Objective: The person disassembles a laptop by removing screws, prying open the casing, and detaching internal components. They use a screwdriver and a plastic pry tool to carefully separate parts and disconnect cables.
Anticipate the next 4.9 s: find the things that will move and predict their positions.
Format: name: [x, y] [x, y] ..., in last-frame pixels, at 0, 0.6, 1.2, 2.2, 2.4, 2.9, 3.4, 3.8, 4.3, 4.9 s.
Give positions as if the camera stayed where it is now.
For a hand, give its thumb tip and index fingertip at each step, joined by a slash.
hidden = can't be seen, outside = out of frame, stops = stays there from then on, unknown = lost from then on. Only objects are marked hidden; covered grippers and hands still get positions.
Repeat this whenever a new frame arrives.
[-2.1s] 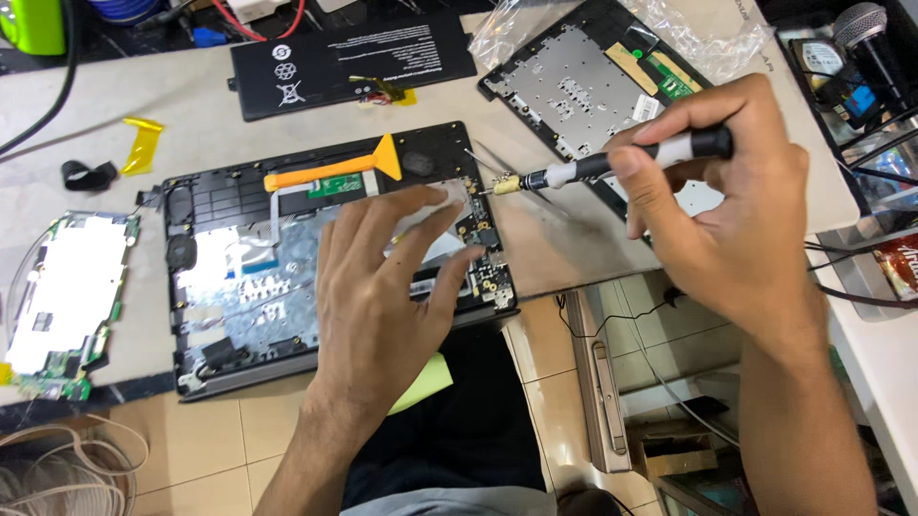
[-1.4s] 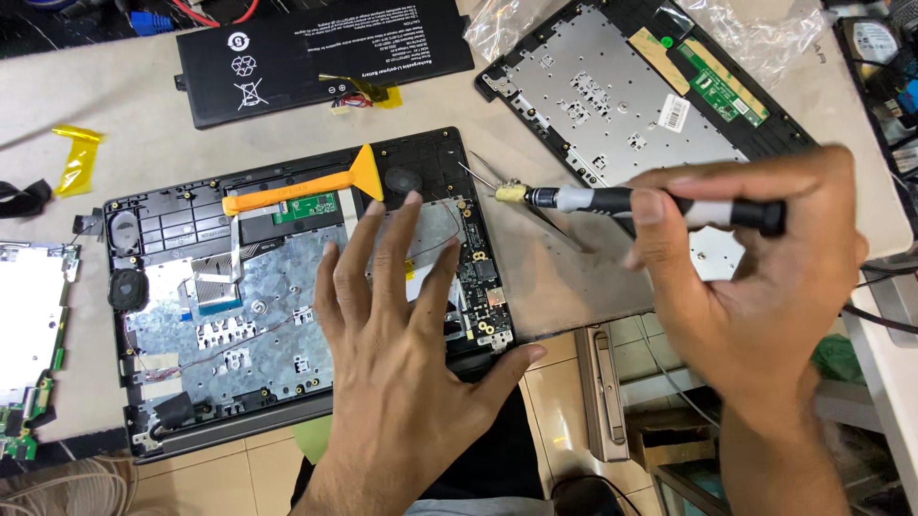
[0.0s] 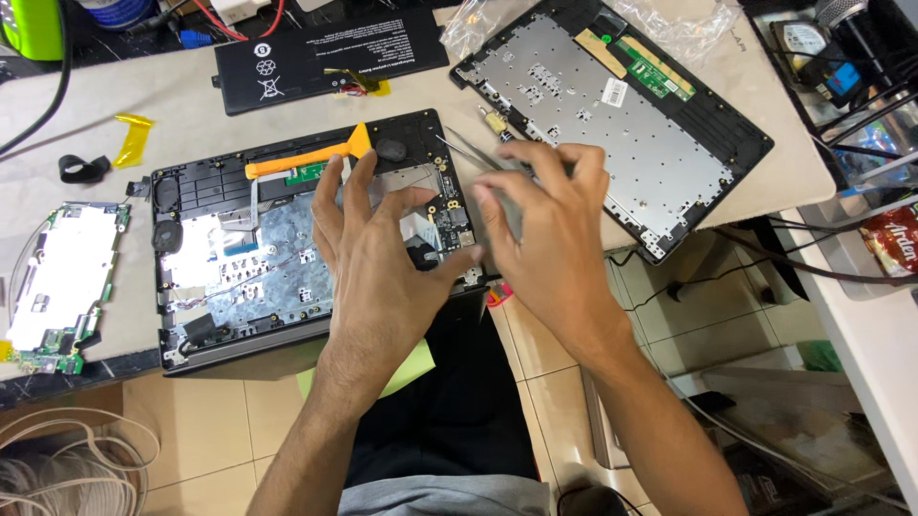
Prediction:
left hand: [479, 257]/[437, 203] [406, 231]/[420, 201] [366, 240]/[405, 207] [398, 242]/[367, 233] [379, 244]/[375, 235] [375, 224]/[365, 232] [379, 219]/[368, 229] [369, 216]/[370, 219] [357, 214]/[363, 216] [380, 197]/[360, 200]
right hand: [479, 189]/[477, 179] [456, 198]/[460, 206] [442, 188]/[452, 211] [442, 178]/[447, 174] [442, 181]/[447, 176] [445, 184]/[450, 177] stops

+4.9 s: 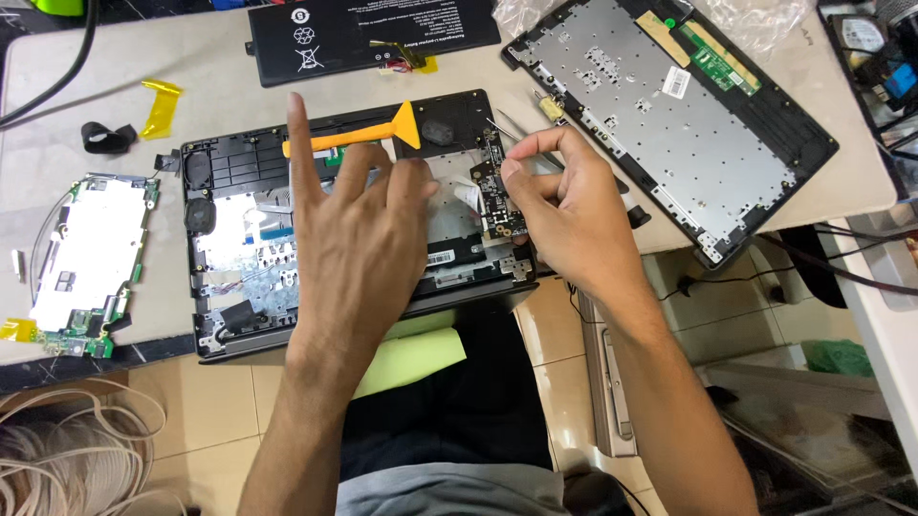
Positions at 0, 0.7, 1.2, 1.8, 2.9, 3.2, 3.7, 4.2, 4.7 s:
small black circuit board with white ribbon cable: [496, 186] [515, 187] [511, 177] [435, 179] [206, 50] [208, 37] [189, 57] stops
left hand: [440, 176]/[418, 177] [455, 205]/[435, 191] [380, 230]/[402, 177] [329, 273]/[257, 204] [89, 250]/outside [87, 244]/[17, 231] [105, 247]/[100, 232] [302, 270]/[303, 258] [417, 275]/[410, 257]
right hand: [505, 166]/[512, 165] [517, 156]/[521, 160] [515, 156]/[520, 156] [421, 161]/[429, 151] [174, 15]/[193, 27] outside/[193, 6] [153, 24]/[189, 32] [303, 199]/[303, 182] [478, 188]/[466, 181]

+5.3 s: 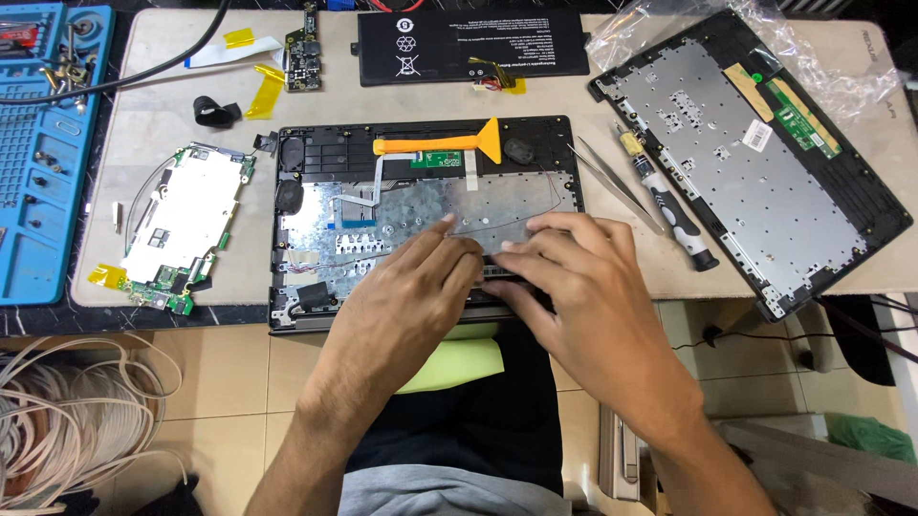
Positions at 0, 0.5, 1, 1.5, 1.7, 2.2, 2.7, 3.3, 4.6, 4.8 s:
black strip with barcode label: [492, 268] [492, 268] [470, 267] [484, 269] [492, 267] [510, 277] [502, 259] [520, 253] [597, 252] [651, 275]
left hand: [457, 275]/[478, 263] [455, 260]/[474, 265] [443, 275]/[473, 253] [449, 265]/[465, 272] [459, 264]/[470, 267] [468, 253]/[478, 260] [419, 270]/[464, 258] [454, 275]/[473, 261] [621, 303]/[578, 279] [685, 308]/[650, 288]
right hand: [494, 292]/[494, 257] [480, 279]/[496, 268] [479, 278]/[479, 272] [474, 283]/[473, 273] [469, 282]/[481, 265] [490, 274]/[494, 280] [482, 261]/[503, 277] [511, 254]/[523, 276] [600, 293]/[617, 285] [664, 297]/[668, 312]

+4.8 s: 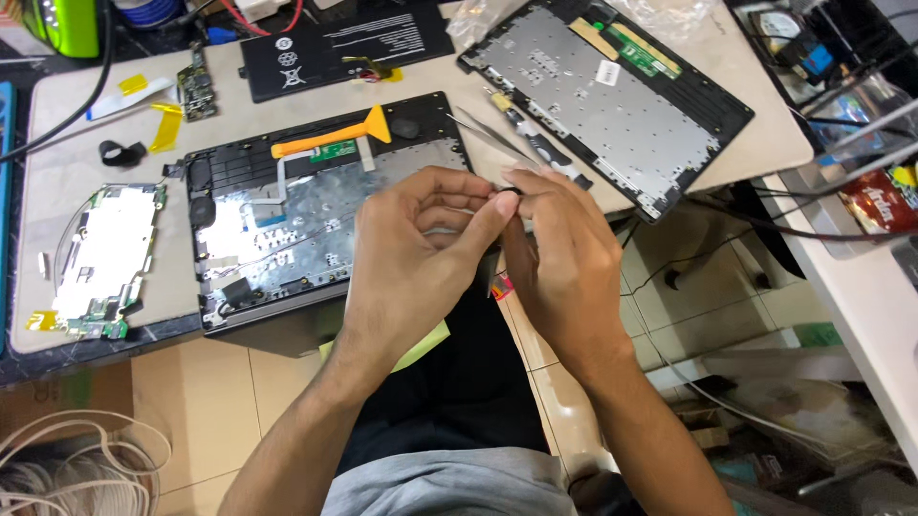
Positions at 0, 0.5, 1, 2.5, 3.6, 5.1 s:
black strip with barcode label: [512, 193] [565, 186] [508, 169] [621, 151] [616, 155] [627, 151]
left hand: [514, 199]/[498, 197] [538, 164]/[541, 168] [492, 167]/[479, 153] [594, 124]/[596, 129] [590, 124]/[596, 133] [589, 162]/[621, 157]
right hand: [507, 199]/[517, 213] [521, 229]/[566, 170] [530, 180]/[526, 165] [655, 147]/[673, 134] [652, 160]/[666, 138] [621, 186]/[630, 154]

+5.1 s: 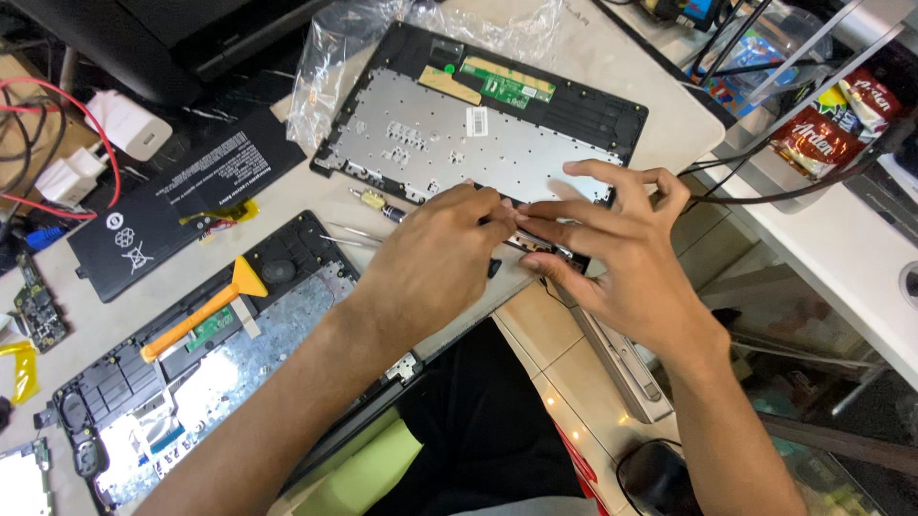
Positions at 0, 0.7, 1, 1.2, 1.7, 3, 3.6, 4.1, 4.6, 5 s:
black strip with barcode label: [516, 215] [518, 219] [514, 215] [513, 216] [499, 215] [496, 206] [494, 197] [491, 205] [505, 211] [502, 213]
left hand: [483, 236]/[515, 216] [477, 258]/[487, 234] [490, 263]/[516, 213] [472, 255]/[499, 221] [431, 232]/[462, 190] [416, 219]/[444, 190] [421, 220]/[448, 188] [423, 220]/[455, 189] [466, 203]/[466, 194] [468, 209]/[453, 210]
right hand: [522, 263]/[519, 223] [545, 289]/[586, 258] [528, 279]/[524, 230] [524, 276]/[536, 241] [495, 278]/[512, 235] [472, 213]/[491, 197] [487, 189]/[490, 195] [480, 205]/[482, 205] [569, 195]/[561, 175] [564, 217]/[540, 205]

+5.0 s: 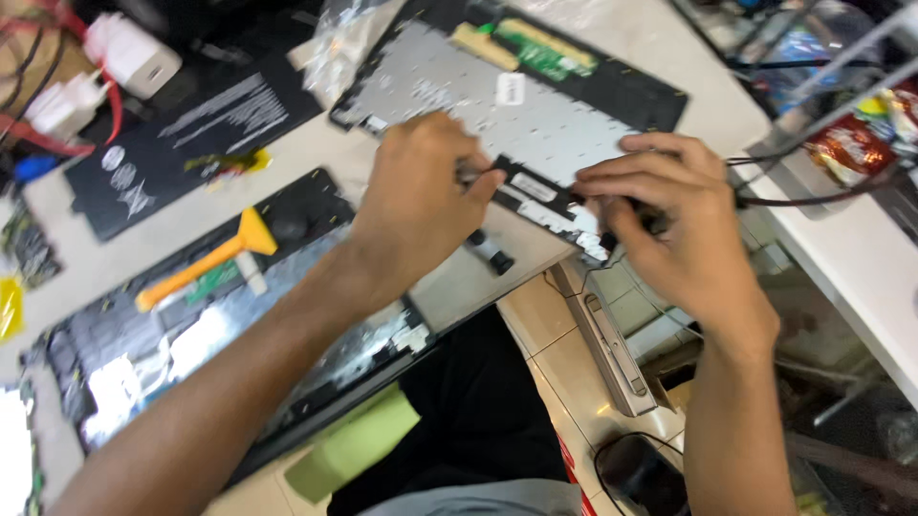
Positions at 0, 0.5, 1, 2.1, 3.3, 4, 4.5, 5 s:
black strip with barcode label: [535, 189] [534, 186] [536, 190] [540, 188] [511, 186] [507, 197] [504, 205] [504, 205]
left hand: [499, 182]/[483, 182] [499, 178]/[507, 155] [487, 174]/[493, 190] [458, 198]/[502, 176] [437, 187]/[488, 198] [266, 323]/[326, 261] [7, 505]/[23, 419] outside
right hand: [600, 200]/[577, 185] [596, 194]/[564, 185] [597, 198]/[550, 185] [595, 180]/[576, 168] [546, 194]/[516, 166] [425, 295]/[395, 272] [264, 385]/[234, 370] [238, 367]/[228, 363]

